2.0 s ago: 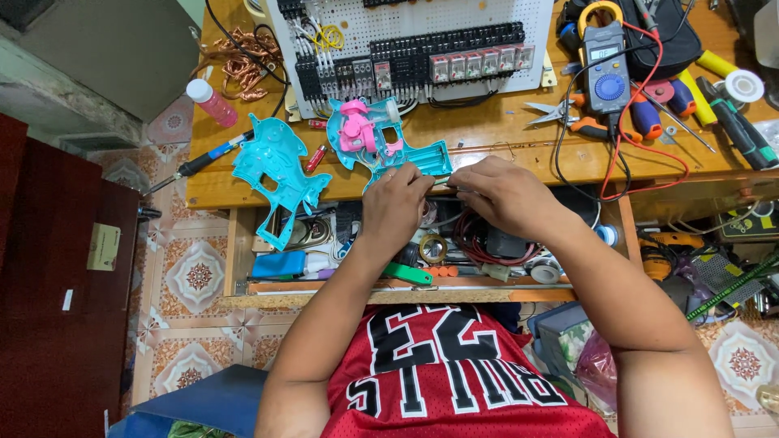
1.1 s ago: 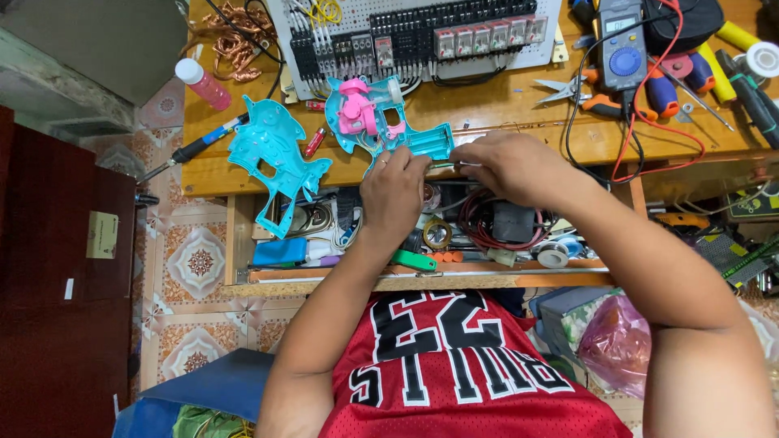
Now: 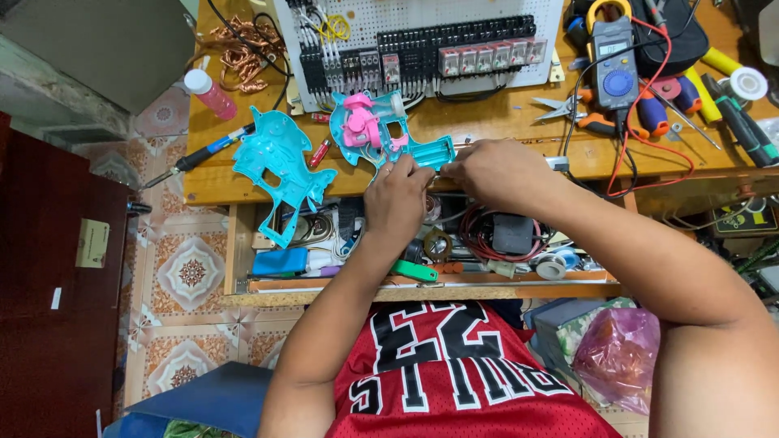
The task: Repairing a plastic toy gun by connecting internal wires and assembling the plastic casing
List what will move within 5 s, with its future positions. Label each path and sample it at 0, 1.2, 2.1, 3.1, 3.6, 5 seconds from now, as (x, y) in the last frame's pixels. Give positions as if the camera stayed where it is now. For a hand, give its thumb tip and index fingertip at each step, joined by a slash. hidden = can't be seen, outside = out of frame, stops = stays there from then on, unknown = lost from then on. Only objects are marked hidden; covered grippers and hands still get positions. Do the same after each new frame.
metal utility knife: (509, 167) (510, 166) (516, 169) (509, 173) (510, 172) (498, 153)
left hand: (421, 181)/(431, 180) (422, 181)/(432, 179) (424, 183)/(433, 181) (424, 183)/(434, 179) (423, 186)/(435, 180) (437, 175)/(446, 173)
right hand: (461, 177)/(459, 180) (462, 178)/(463, 180) (463, 180)/(463, 178) (456, 181)/(460, 180) (460, 178)/(463, 183) (481, 172)/(473, 150)

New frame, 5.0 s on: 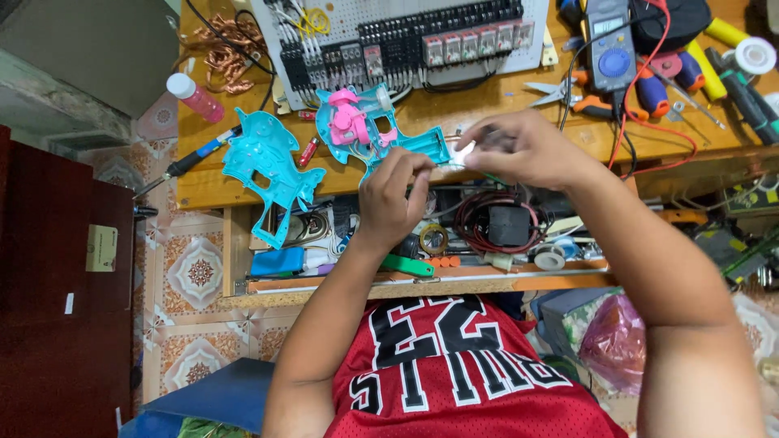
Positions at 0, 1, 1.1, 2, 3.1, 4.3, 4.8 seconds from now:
metal utility knife: (487, 144) (483, 179) (484, 182) (488, 202) (490, 181) (525, 137) (533, 165)
green insulated wire: hidden (449, 180) (450, 183) (451, 192) (449, 175) (560, 101) (488, 114)
thin copper wire strand: hidden hidden hidden hidden hidden (399, 197) (363, 183)
left hand: (425, 169)/(434, 167) (441, 183)/(438, 181) (438, 180)/(439, 182) (422, 157)/(416, 157) (427, 180)/(439, 179) (382, 204)/(378, 223) (346, 189)/(358, 186)
right hand: (470, 164)/(461, 142) (446, 188)/(441, 163) (448, 189)/(444, 161) (460, 216)/(439, 160) (455, 180)/(452, 179) (501, 129)/(499, 130) (498, 136)/(501, 139)

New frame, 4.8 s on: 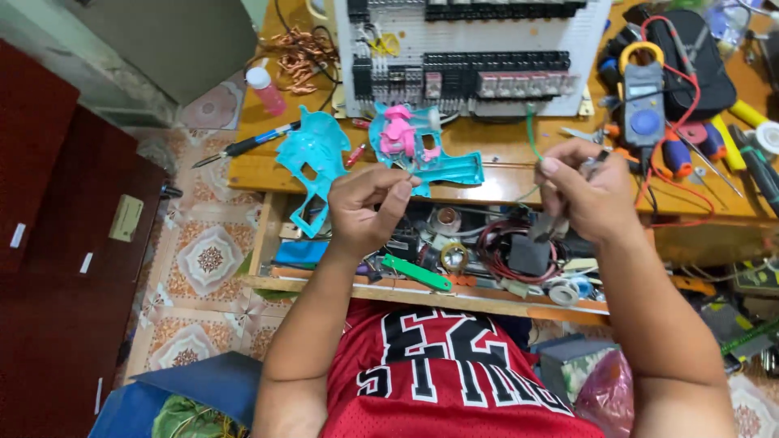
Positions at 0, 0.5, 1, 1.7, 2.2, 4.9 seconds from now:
metal utility knife: (570, 195) (526, 99) (539, 51) outside outside (741, 126)
green insulated wire: (534, 144) (472, 25) hidden hidden hidden hidden
thin copper wire strand: (421, 181) (366, 209) (375, 236) (368, 236) (362, 236) (409, 194)
left hand: (407, 183)/(415, 183) (358, 217)/(368, 214) (368, 237)/(371, 243) (349, 238)/(358, 243) (353, 238)/(360, 236) (408, 203)/(410, 195)
right hand: (541, 164)/(542, 168) (479, 36)/(490, 38) (234, 6)/outside (540, 15)/outside outside unknown

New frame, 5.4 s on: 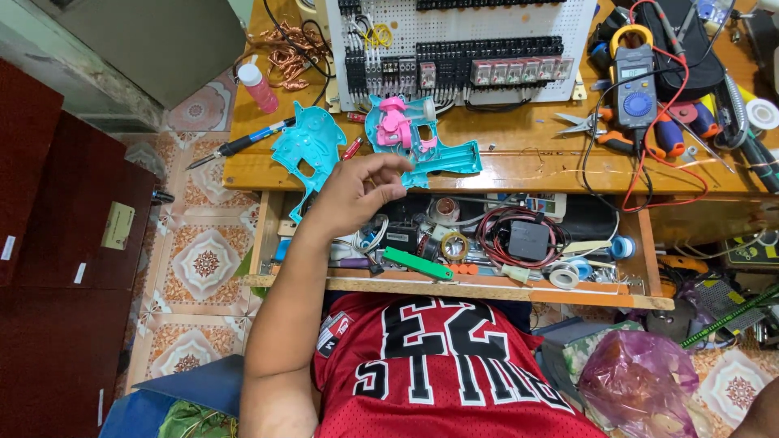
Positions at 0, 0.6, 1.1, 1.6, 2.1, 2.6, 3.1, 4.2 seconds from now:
thin copper wire strand: (409, 174) (406, 166) (429, 140) (472, 155) (480, 158) (483, 171) (450, 155) (503, 165)
left hand: (406, 189)/(411, 169) (404, 169)/(401, 171) (425, 136)/(425, 134) (441, 170)/(447, 155) (442, 181)/(447, 158) (465, 194)/(468, 183) (425, 117)/(421, 113) (483, 194)/(490, 178)

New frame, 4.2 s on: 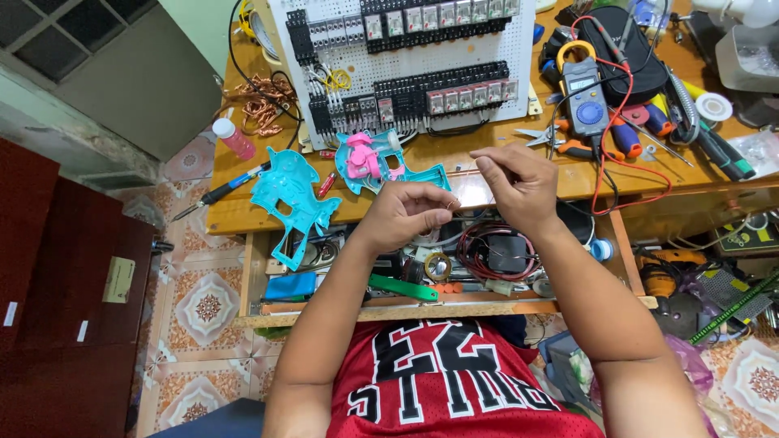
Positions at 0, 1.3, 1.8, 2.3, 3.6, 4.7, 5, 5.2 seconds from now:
thin copper wire strand: (465, 185) (433, 182) (428, 188) (444, 190) (434, 185) (432, 184) stops
left hand: (450, 215)/(456, 199) (425, 174)/(425, 168) (414, 166)/(413, 161) (435, 186)/(422, 157) (427, 176)/(428, 166) (429, 180)/(434, 170) (417, 170)/(420, 161) (418, 172)/(420, 161)
right hand: (477, 157)/(472, 151) (441, 186)/(443, 182) (437, 199)/(434, 199) (450, 196)/(450, 195) (440, 197)/(437, 194) (441, 190)/(434, 183) (442, 197)/(435, 192) (440, 198)/(434, 194)

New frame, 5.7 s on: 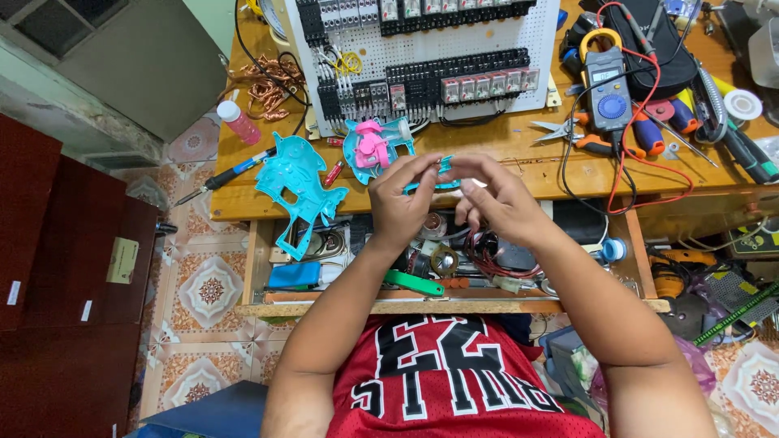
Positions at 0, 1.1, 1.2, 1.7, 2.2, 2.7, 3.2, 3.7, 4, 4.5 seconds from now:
thin copper wire strand: (442, 164) (438, 170) (438, 173) (439, 172) (433, 172) (440, 173) (446, 185) (431, 173) (423, 162) (417, 167)
left hand: (432, 166)/(441, 153) (428, 165)/(435, 150) (431, 165)/(438, 152) (426, 164)/(431, 150) (425, 163)/(428, 149) (429, 164)/(435, 153) (434, 172)/(442, 166) (399, 156)/(409, 152) (369, 148)/(379, 143) (358, 146)/(366, 139)
right hand: (463, 184)/(451, 162) (445, 201)/(442, 170) (444, 201)/(439, 178) (448, 193)/(445, 189) (440, 200)/(429, 188) (459, 198)/(443, 173) (454, 210)/(446, 167) (464, 195)/(455, 170) (473, 180)/(468, 167) (469, 193)/(467, 195)

